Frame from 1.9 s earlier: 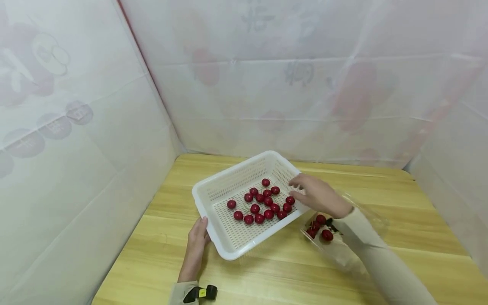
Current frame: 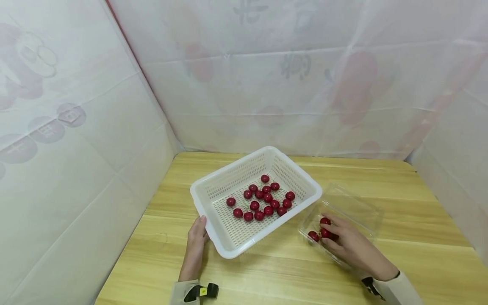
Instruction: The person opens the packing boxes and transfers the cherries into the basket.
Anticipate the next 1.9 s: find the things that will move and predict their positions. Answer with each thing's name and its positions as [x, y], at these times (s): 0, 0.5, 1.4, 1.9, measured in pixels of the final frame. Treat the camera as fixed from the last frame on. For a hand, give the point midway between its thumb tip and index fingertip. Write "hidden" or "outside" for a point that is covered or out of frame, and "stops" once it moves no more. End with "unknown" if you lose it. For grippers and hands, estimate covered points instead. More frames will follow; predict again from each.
red cherry: [325, 223] [328, 222] [305, 176] hidden
right hand: [326, 236] [336, 228] [299, 178] unknown

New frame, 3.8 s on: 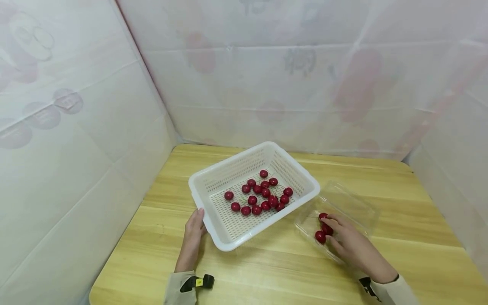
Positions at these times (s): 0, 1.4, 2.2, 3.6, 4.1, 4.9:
red cherry: [323, 218] [334, 226] [334, 182] [275, 194] stops
right hand: [331, 229] [332, 229] [334, 184] [276, 197] [309, 192] [322, 235]

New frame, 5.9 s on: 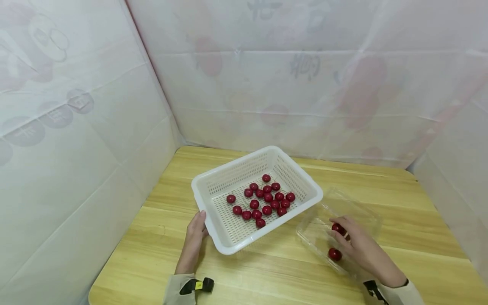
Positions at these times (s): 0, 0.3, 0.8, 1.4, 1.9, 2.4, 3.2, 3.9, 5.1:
red cherry: [338, 229] [340, 216] [332, 190] [290, 175] [268, 191] [265, 203] stops
red cherry: [335, 254] [335, 254] [335, 254] [335, 254] [335, 254] [335, 254] [333, 251] [351, 200] hidden
right hand: [336, 229] [340, 217] [330, 193] [289, 179] [275, 197] [303, 198] [327, 251] [348, 205] unknown

